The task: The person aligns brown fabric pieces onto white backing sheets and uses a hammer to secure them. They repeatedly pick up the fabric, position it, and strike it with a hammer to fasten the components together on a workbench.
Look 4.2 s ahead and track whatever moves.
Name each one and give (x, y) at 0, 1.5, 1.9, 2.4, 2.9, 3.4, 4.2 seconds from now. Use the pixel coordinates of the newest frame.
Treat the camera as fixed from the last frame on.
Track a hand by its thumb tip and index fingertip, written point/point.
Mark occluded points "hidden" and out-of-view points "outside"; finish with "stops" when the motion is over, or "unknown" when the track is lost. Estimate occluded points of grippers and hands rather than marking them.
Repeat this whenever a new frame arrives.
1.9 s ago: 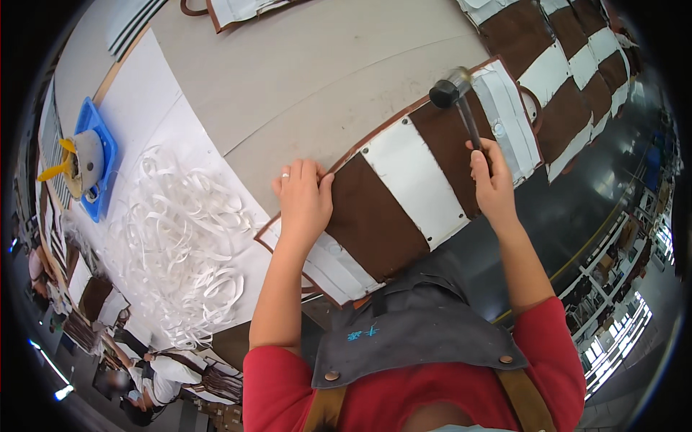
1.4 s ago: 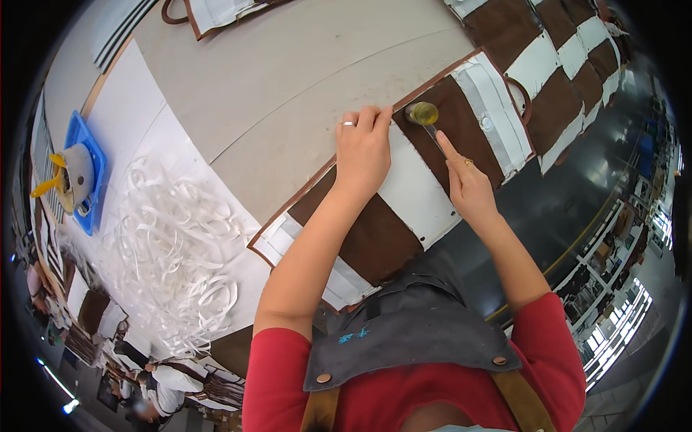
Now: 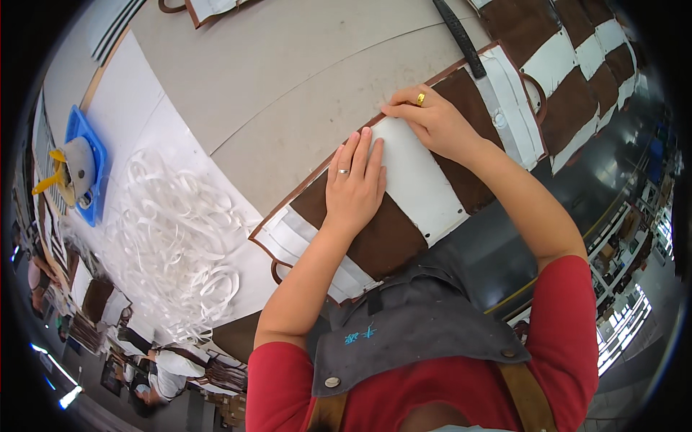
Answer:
brown bag panel with white backing and handles: (411, 181) (409, 186) (421, 215) (429, 115) (400, 99) (400, 100) (398, 141)
left hand: (378, 168)/(378, 139) (330, 193)/(320, 190) (290, 335)/(292, 352) (294, 199)/(287, 185) (399, 203)/(399, 192) (424, 179)/(419, 176) (367, 198)/(353, 178)
right hand: (406, 116)/(389, 108) (454, 80)/(433, 67) (522, 90)/(523, 75) (491, 230)/(494, 228) (520, 134)/(526, 119) (521, 150)/(520, 148) (524, 188)/(512, 193)

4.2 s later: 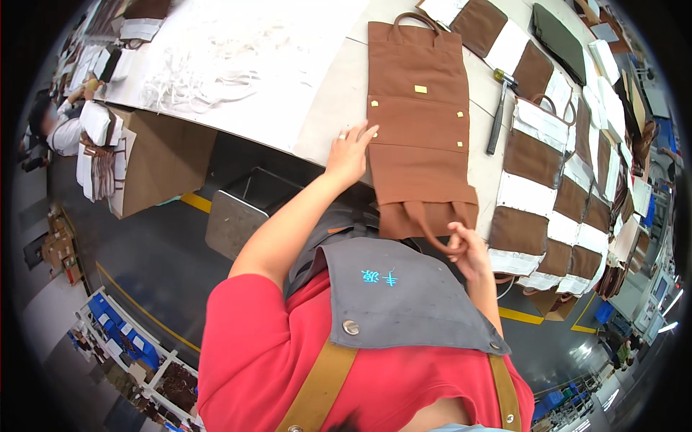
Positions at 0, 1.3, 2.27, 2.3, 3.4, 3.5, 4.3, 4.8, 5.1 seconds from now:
brown bag panel with white backing and handles: (418, 130) (353, 161) stops
left hand: (363, 149)/(373, 128) (338, 141)/(344, 124) (338, 143)/(344, 122) (337, 143)/(342, 121) (331, 138)/(333, 114) (330, 137)/(331, 112) (340, 140)/(339, 114) (337, 139)/(341, 112) (357, 144)/(373, 125)
right hand: (461, 226)/(449, 227) (415, 130)/(413, 126) (365, 121)/(359, 115) (365, 119)/(358, 114) (354, 124)/(345, 114) (359, 118)/(349, 106) (359, 133)/(345, 116) (375, 139)/(360, 128) (422, 140)/(419, 130)

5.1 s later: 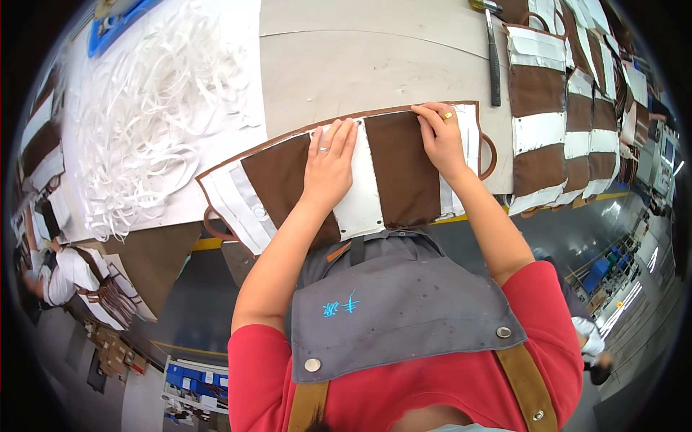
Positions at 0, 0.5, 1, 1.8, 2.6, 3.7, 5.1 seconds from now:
left hand: (344, 153)/(353, 124) (373, 147)/(385, 119) (381, 149)/(400, 125) (387, 150)/(401, 127) (385, 149)/(400, 133) (379, 156)/(392, 129) (388, 150)/(379, 113)
right hand: (418, 119)/(411, 110) (433, 112)/(431, 103) (423, 112)/(421, 104) (411, 106)/(411, 102) (420, 112)/(414, 104) (403, 114)/(404, 110) unknown

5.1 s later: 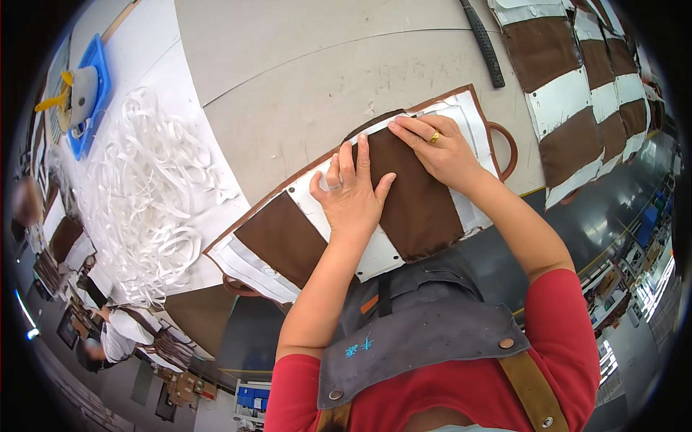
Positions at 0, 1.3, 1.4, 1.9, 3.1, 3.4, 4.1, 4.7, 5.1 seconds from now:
left hand: (387, 175)/(361, 138) (367, 138)/(361, 118) (369, 136)/(364, 118) (374, 129)/(377, 123) (355, 139)/(368, 127) (350, 146)/(374, 131) (344, 144)/(349, 130) (345, 155)/(355, 139) (325, 166)/(338, 149)

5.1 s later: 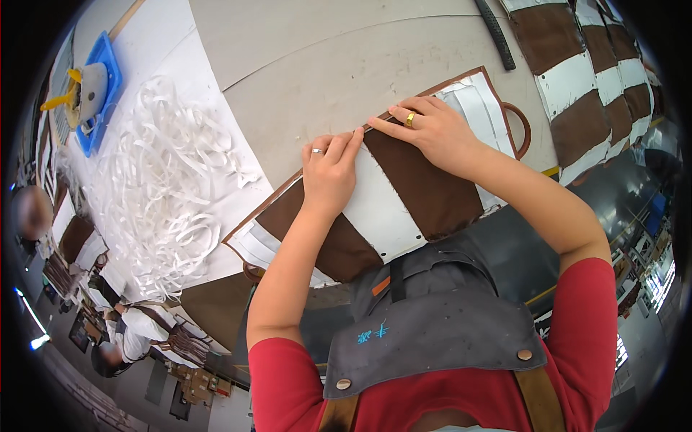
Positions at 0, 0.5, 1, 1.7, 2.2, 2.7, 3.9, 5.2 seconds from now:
left hand: (347, 147)/(360, 130) (354, 152)/(366, 128) (350, 162)/(356, 138) (362, 185)/(366, 156) (362, 188)/(360, 167) (356, 185)/(351, 164) (310, 211)/(283, 197) (318, 196)/(296, 181)
right hand: (410, 131)/(379, 116) (432, 125)/(413, 109) (392, 134)/(371, 126) (384, 135)/(359, 126) (372, 135)/(360, 130) (361, 138)/(347, 138) (312, 178)/(296, 178) (296, 159)/(294, 153)

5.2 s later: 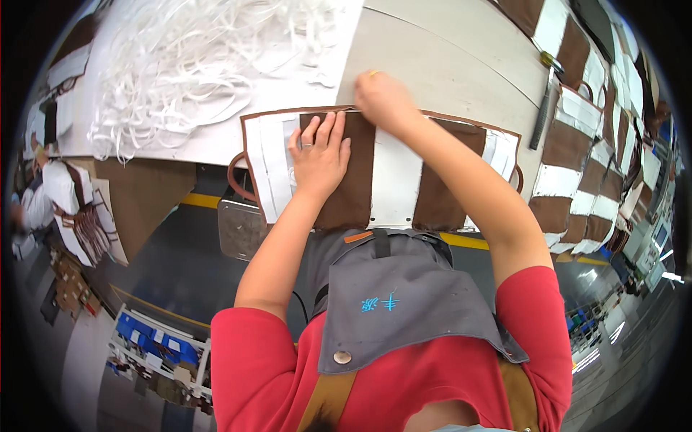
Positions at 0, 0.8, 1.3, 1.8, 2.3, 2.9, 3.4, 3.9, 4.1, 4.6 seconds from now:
right hand: (355, 99)/(357, 94) (347, 109)/(345, 102) (330, 106)/(331, 102) (360, 106)/(364, 103) (382, 68)/(385, 64) (356, 104)/(358, 100) (363, 111)/(361, 107) (345, 112)/(346, 103) (336, 105)/(342, 98) (325, 107)/(328, 100)

